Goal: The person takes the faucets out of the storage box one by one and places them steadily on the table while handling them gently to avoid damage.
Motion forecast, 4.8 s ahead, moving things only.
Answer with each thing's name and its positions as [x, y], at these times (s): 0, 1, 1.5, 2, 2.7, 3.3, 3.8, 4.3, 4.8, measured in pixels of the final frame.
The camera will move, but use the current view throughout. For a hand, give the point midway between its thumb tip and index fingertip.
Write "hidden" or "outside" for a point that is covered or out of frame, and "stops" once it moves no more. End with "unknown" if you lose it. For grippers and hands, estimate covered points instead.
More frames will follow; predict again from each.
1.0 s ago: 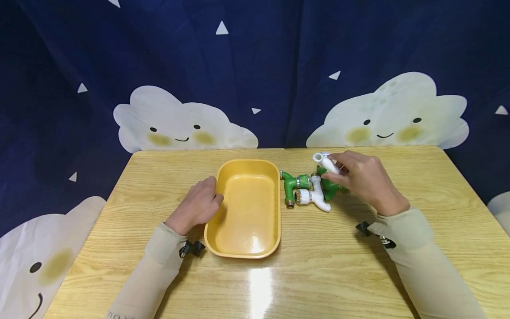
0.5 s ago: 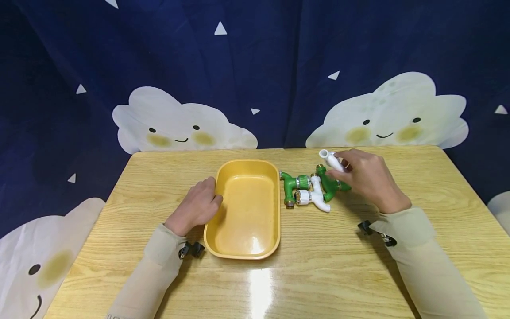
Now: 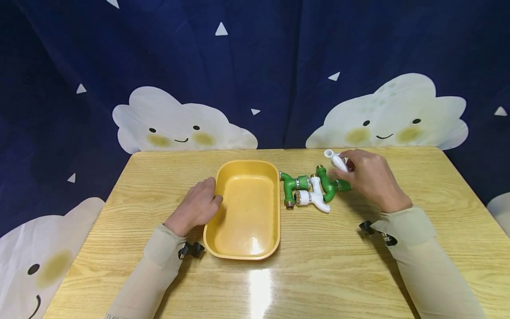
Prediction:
white plastic faucet: [342, 165] [350, 165] [352, 166] [355, 165] [353, 169] [353, 171] stops
right hand: [337, 168] [346, 168] [349, 169] [353, 170] [352, 172] [353, 175] [355, 177] stops

